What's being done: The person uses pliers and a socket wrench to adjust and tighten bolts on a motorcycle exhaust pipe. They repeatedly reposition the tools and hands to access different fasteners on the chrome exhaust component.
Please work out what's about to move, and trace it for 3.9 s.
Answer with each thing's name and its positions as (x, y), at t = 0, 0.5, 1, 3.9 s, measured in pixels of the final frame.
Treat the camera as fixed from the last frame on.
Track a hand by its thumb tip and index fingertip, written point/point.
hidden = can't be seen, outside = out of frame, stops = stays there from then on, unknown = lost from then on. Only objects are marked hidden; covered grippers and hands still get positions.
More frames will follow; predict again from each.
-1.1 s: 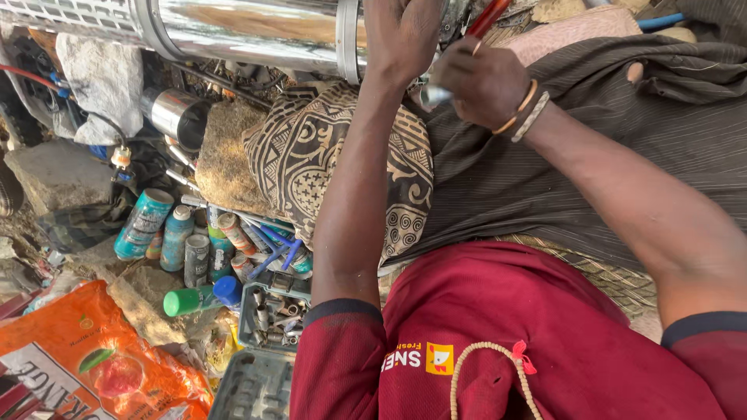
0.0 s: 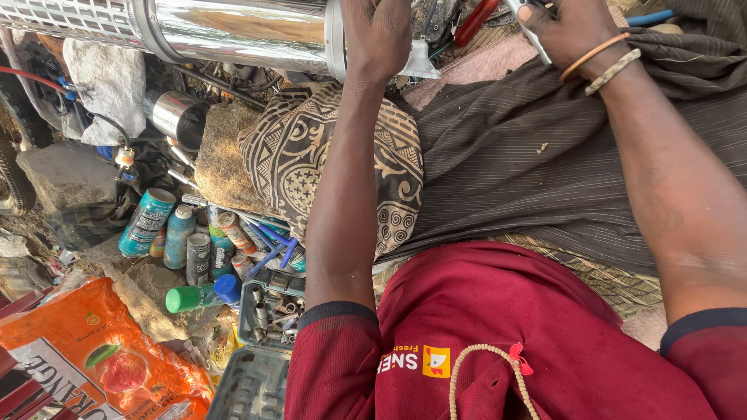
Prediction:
left hand: (394, 3)/(405, 0) (393, 2)/(405, 0) outside (401, 17)/(411, 13)
right hand: (524, 20)/(530, 15) (567, 12)/outside outside (451, 56)/(450, 53)

